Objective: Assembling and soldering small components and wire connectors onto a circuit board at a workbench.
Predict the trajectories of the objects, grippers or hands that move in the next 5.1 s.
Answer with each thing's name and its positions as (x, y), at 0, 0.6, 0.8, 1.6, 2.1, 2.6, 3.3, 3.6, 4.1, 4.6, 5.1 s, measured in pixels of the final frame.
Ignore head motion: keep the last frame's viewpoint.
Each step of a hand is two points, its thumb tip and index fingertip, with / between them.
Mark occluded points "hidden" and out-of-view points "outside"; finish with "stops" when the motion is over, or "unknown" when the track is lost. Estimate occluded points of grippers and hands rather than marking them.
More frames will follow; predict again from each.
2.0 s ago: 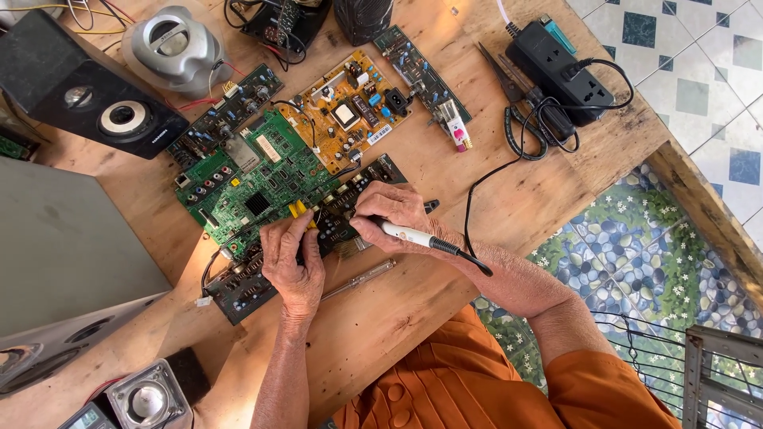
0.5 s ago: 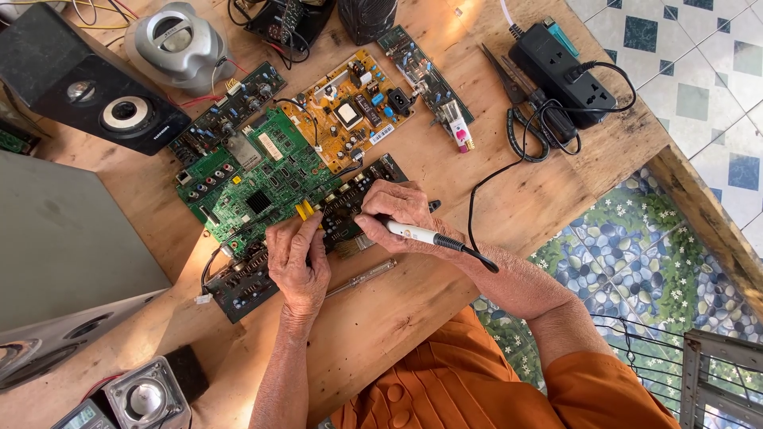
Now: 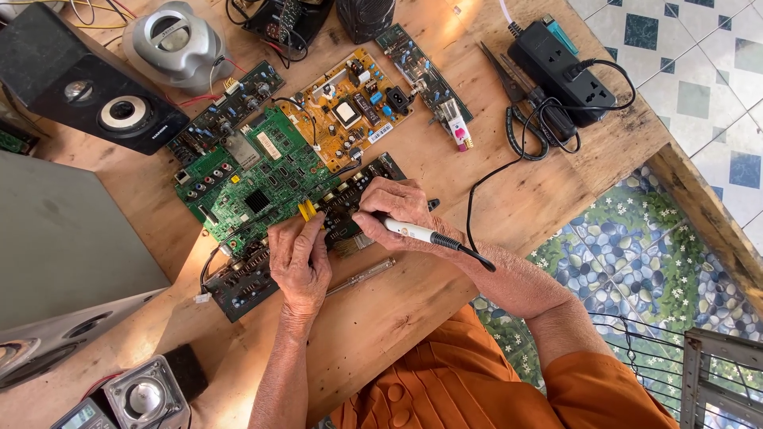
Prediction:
white soldering iron: (407, 229) (406, 227) (407, 228) (408, 221) (409, 209) (420, 211) (417, 208) (418, 213) (416, 214) (412, 220) (430, 201)
right hand: (353, 214)/(363, 221) (355, 207)/(365, 217) (356, 208)/(365, 217) (357, 200)/(368, 211) (360, 190)/(370, 202) (370, 188)/(383, 204) (370, 185)/(380, 200) (365, 190)/(379, 206) (362, 197)/(372, 205) (361, 201)/(369, 207) (392, 188)/(381, 198)

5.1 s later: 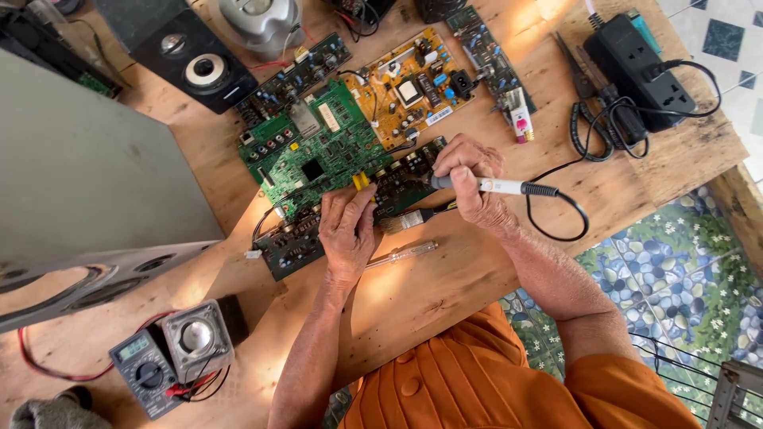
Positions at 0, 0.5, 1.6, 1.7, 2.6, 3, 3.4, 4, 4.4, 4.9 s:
white soldering iron: (489, 185) (475, 247) (623, 131) (618, 126) (594, 105) stops
yellow solder spool: (361, 181) (379, 209) (381, 265) (379, 266) (377, 270) (413, 249) (591, 117) (590, 128) (606, 126) (606, 126)
pink and white lighter: (519, 116) (519, 116) (519, 116) (519, 116) (519, 116) (519, 116) (519, 116) (519, 116) (519, 109) (431, 250)
left hand: (371, 200)/(374, 186) (388, 230)/(387, 214) (387, 280)/(374, 260) (383, 282)/(372, 263) (369, 287)/(363, 263) (400, 284)/(388, 247) (356, 292)/(355, 271) (351, 295)/(353, 276) (351, 297)/(351, 280) (410, 285)/(387, 240)
right hand: (454, 167)/(438, 177) (416, 229)/(408, 206) (633, 137)/(606, 120) (627, 134)/(600, 112) (557, 185)/(551, 180) (419, 260)/(411, 237) (569, 121)/(602, 94) (564, 122)/(588, 96) (519, 131)/(527, 114) (435, 258)/(432, 236)

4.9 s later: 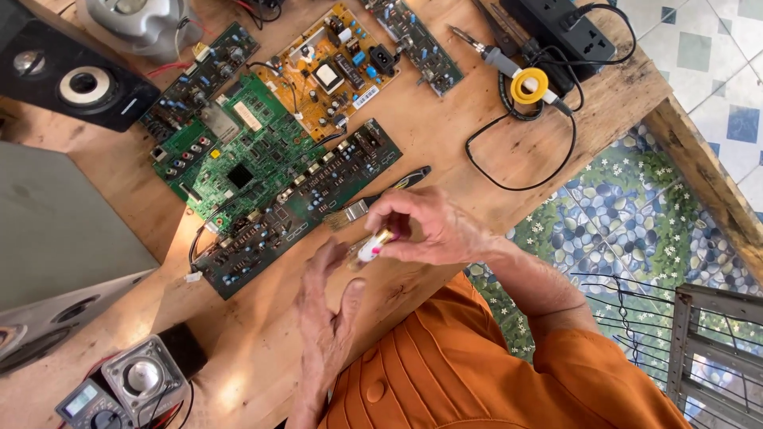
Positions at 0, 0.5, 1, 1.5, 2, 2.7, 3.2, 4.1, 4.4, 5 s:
pink and white lighter: (373, 245) (317, 248) (236, 259) (166, 279) (140, 277) (186, 253) (222, 250) (203, 264) (245, 231) (270, 222)
long black cable with white connectors: (269, 197) (269, 197) (275, 199) (277, 196) (276, 196) (262, 176) (264, 181) (271, 204) (273, 202) (276, 197)
left hand: (360, 284)/(331, 241) (324, 256)/(320, 234) (219, 249)/(248, 236) (160, 271)/(153, 249) (153, 256)/(144, 255) (209, 236)/(193, 226) (239, 233)/(229, 234) (221, 245)/(207, 246) (260, 220)/(252, 209) (285, 213)/(277, 203)
right hand: (376, 254)/(371, 232) (329, 235)/(315, 219) (333, 144)/(325, 140) (339, 123)/(325, 116) (318, 136)/(328, 133) (326, 128)/(325, 126) (337, 121)/(331, 125) (338, 135)/(328, 138) (329, 126)/(322, 126) (204, 30)/outside

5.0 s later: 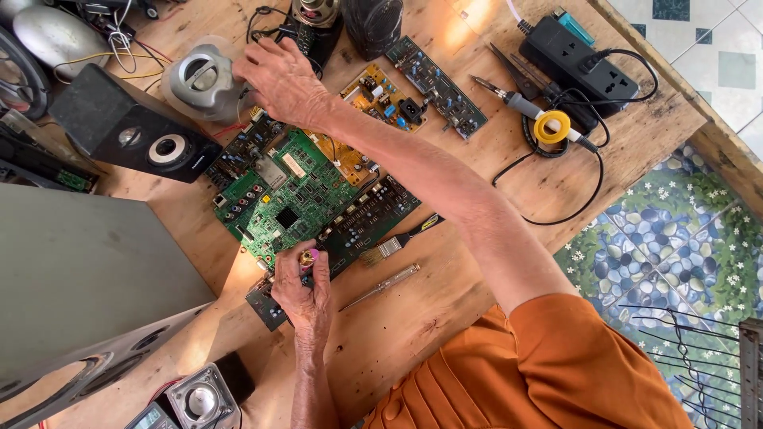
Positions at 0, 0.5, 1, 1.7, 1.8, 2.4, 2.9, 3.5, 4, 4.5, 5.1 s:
pink and white lighter: (308, 260) (306, 261) (308, 259) (253, 175) (261, 171) (266, 172) (259, 169) (267, 155) (242, 174) (297, 207) (262, 196)
short black connector wire: (329, 138) (329, 138) (329, 138) (329, 138) (329, 138) (329, 138) (329, 138) (329, 138) (278, 113) (315, 173) (288, 180)
dark circuit board with knobs: (247, 147) (247, 147) (247, 147) (248, 143) (248, 142) (245, 136) (243, 132) (253, 131) (247, 140) stops
thin red wire: (242, 98) (240, 106) (238, 107) (244, 95) (242, 96) (251, 78) (256, 71) (256, 81) (228, 96) hidden hidden
left hand: (320, 252)/(314, 243) (318, 253)/(311, 246) (318, 253)/(313, 245) (257, 173)/(251, 154) (264, 168)/(255, 145) (260, 184)/(251, 149) (253, 185)/(244, 146) (262, 170)/(249, 144) (267, 157)/(272, 150) (319, 186)/(328, 181) (270, 169)/(275, 165)
right hand: (255, 97)/(239, 75) (254, 88)/(238, 84) (243, 105)/(226, 90) (266, 101)/(263, 101) (268, 97)/(263, 97) (266, 68)/(268, 67) (269, 62)/(275, 65) (258, 66)/(265, 65) (252, 80)/(236, 88) (281, 136)/(261, 139) (304, 170)/(286, 177)

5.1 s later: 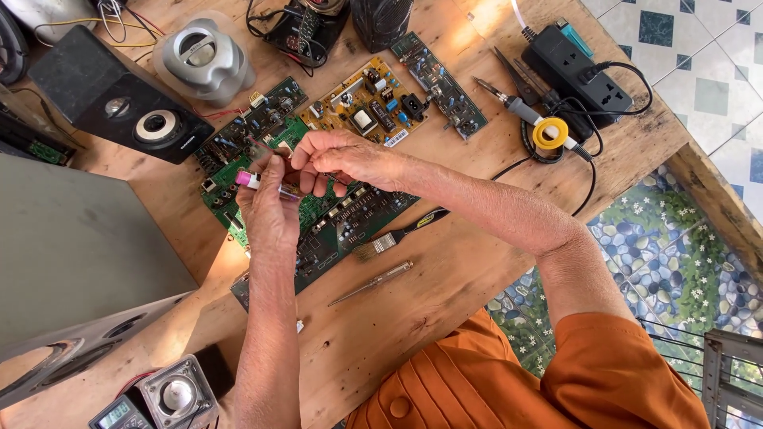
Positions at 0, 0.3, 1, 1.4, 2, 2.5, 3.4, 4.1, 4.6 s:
pink and white lighter: (265, 185) (255, 187) (267, 191) (262, 194) (248, 209) (264, 230) (270, 286) (288, 319) (289, 328)
clear tester screwdriver: (373, 282) (373, 282) (373, 282) (373, 282) (373, 282) (373, 282) (373, 282) (380, 262) (369, 304)
short black connector wire: (293, 170) (298, 166) (304, 171) (300, 182) (288, 187) (295, 201) (329, 256) (314, 288) (322, 299)
left hand: (275, 158)/(280, 154) (267, 157)/(271, 156) (285, 165)/(284, 164) (272, 162)/(278, 165) (257, 180)/(269, 180) (292, 202)/(290, 198) (301, 265)/(292, 256) (322, 295)/(318, 292) (327, 303)/(319, 296)
right hand: (313, 161)/(293, 167) (323, 167)/(315, 170) (321, 169)/(321, 174) (315, 195)/(323, 186) (296, 186)/(303, 180) (295, 199)/(296, 191) (466, 163)/(463, 166) (393, 271)/(388, 266) (382, 321)/(361, 296)

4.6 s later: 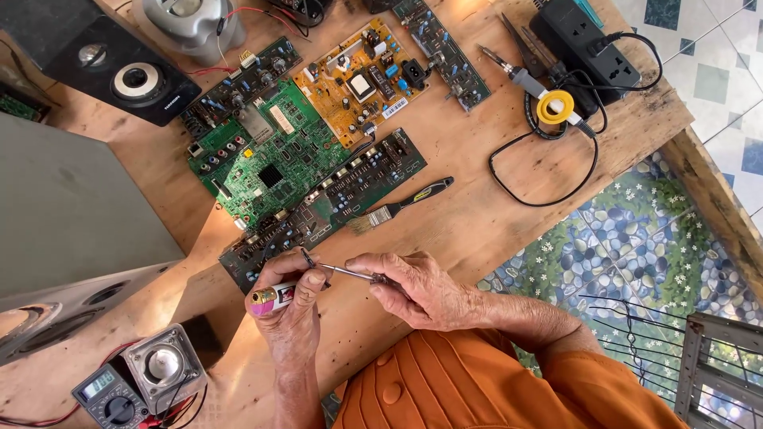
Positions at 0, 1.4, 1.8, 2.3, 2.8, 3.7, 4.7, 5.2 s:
pink and white lighter: (278, 297) (323, 304) (328, 307) (277, 305) (294, 288) (299, 289) (261, 308) (330, 300)
clear tester screwdriver: (361, 275) (362, 266) (361, 266) (393, 204) (373, 265) (377, 266) (392, 278) (406, 280)
short black connector wire: (312, 265) (328, 253) (323, 250) (295, 265) (325, 252) (334, 268) (325, 290) (378, 301)
left hand: (317, 272)/(309, 265) (340, 259)/(333, 258) (330, 263)/(328, 263) (299, 275)/(306, 272) (318, 263)/(321, 257) (327, 270)/(327, 261) (292, 283)/(284, 277) (361, 280)/(367, 284)
right hand: (375, 291)/(353, 265) (362, 271)/(335, 245) (357, 268)/(332, 245) (406, 215)/(385, 194) (373, 269)/(343, 250) (379, 270)/(356, 257) (382, 303)/(377, 292) (371, 288)/(365, 273)

